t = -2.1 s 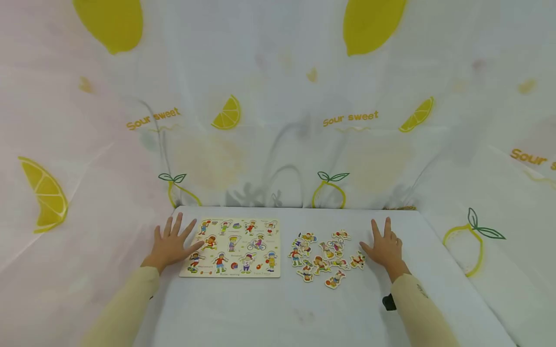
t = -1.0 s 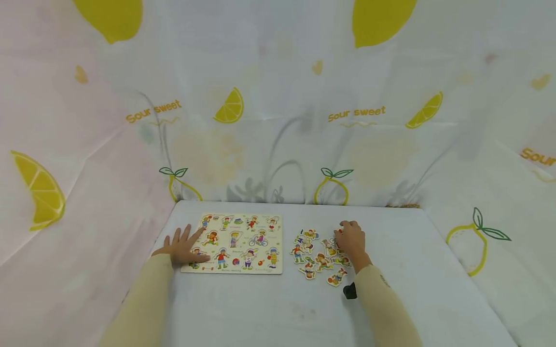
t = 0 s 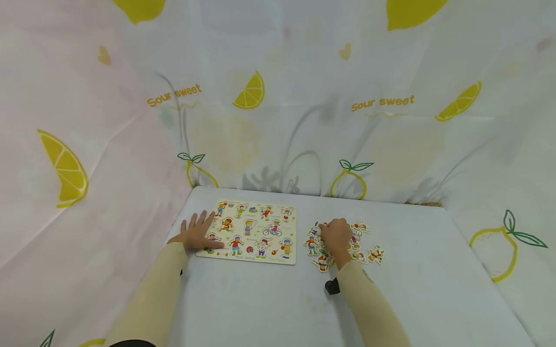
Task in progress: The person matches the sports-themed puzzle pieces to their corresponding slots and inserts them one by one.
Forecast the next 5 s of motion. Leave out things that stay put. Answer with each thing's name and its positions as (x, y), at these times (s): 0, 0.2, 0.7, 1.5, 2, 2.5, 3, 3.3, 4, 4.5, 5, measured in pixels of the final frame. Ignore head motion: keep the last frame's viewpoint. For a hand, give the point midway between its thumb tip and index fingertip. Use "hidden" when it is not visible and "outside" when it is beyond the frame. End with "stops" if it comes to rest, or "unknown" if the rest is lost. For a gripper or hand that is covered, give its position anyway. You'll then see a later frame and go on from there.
basketball player puzzle piece: (317, 238) (317, 238) (318, 235) (314, 220) (308, 224) (298, 231) (287, 241) (284, 248) stops
right hand: (320, 231) (320, 228) (318, 228) (310, 219) (302, 223) (291, 230) (279, 242) (277, 249) (280, 250) (281, 244) (302, 223)

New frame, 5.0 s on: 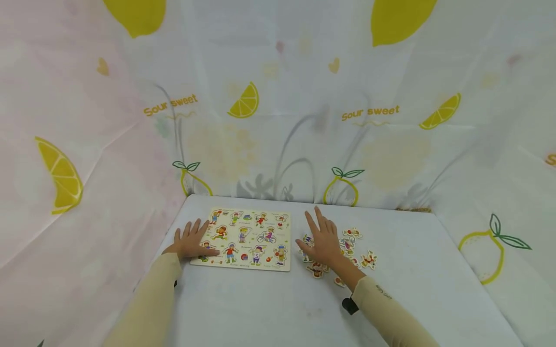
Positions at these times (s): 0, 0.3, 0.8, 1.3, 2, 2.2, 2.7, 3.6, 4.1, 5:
child in purple shorts puzzle piece: (310, 241) (310, 241) (310, 241) (310, 241) (310, 239) (310, 237) (306, 233) (265, 247) (257, 254) (256, 255)
right hand: (297, 228) (307, 229) (317, 230) (313, 235) (306, 240) (306, 236) (300, 229) (259, 247) (250, 251) (249, 256)

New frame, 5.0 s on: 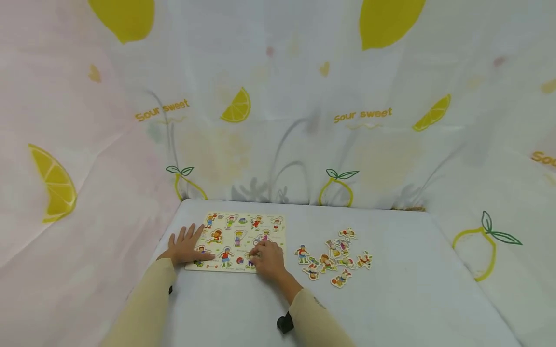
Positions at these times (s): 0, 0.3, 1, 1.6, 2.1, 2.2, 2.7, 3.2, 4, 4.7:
red-shirted skater puzzle piece: (302, 254) (302, 254) hidden hidden (302, 255) (302, 255) (304, 253) (301, 242) (269, 241) (240, 250)
left hand: (201, 242) (202, 242) (202, 242) (202, 244) (201, 245) (198, 249) (194, 251) stops
right hand: (245, 260) (245, 261) (259, 248) (284, 249) (291, 255) (293, 256) (297, 256) (294, 243) (261, 242) (232, 249)

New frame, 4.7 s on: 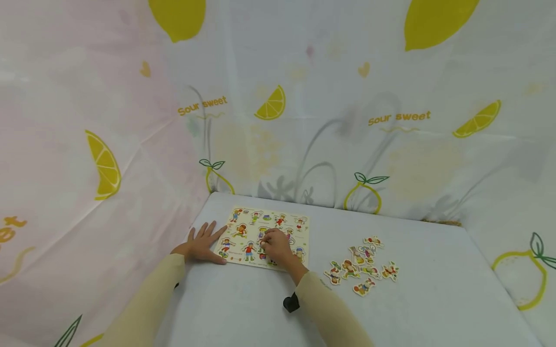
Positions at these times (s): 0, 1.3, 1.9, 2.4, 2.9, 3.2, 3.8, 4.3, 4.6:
red-shirted skater puzzle piece: (263, 246) (249, 252) stops
right hand: (256, 245) (243, 251) (242, 251) (243, 243) (255, 244) (275, 251) (332, 250) (353, 256) (352, 257)

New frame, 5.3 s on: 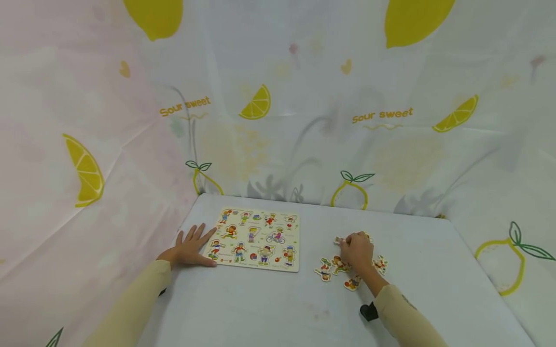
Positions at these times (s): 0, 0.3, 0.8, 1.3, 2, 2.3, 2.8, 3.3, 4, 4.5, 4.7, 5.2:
yellow-haired girl puzzle piece: (342, 244) (336, 237) (320, 226) (293, 227) (257, 232) (254, 234) stops
right hand: (339, 245) (332, 234) (313, 227) (287, 226) (252, 231) (246, 234) (245, 234) (246, 235) (245, 235) (248, 236) (256, 244) (281, 264)

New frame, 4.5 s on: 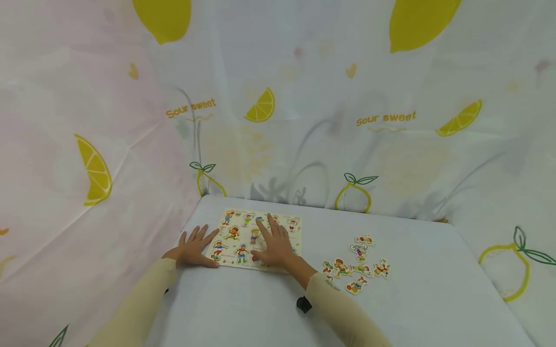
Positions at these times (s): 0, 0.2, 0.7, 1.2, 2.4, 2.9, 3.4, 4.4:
skateboarder puzzle piece: (328, 270) (328, 270) hidden hidden (318, 272) (318, 272) (313, 266) (262, 235)
right hand: (250, 237) (258, 245) (282, 265) (303, 274) (312, 274) (311, 272) (309, 263) (256, 231)

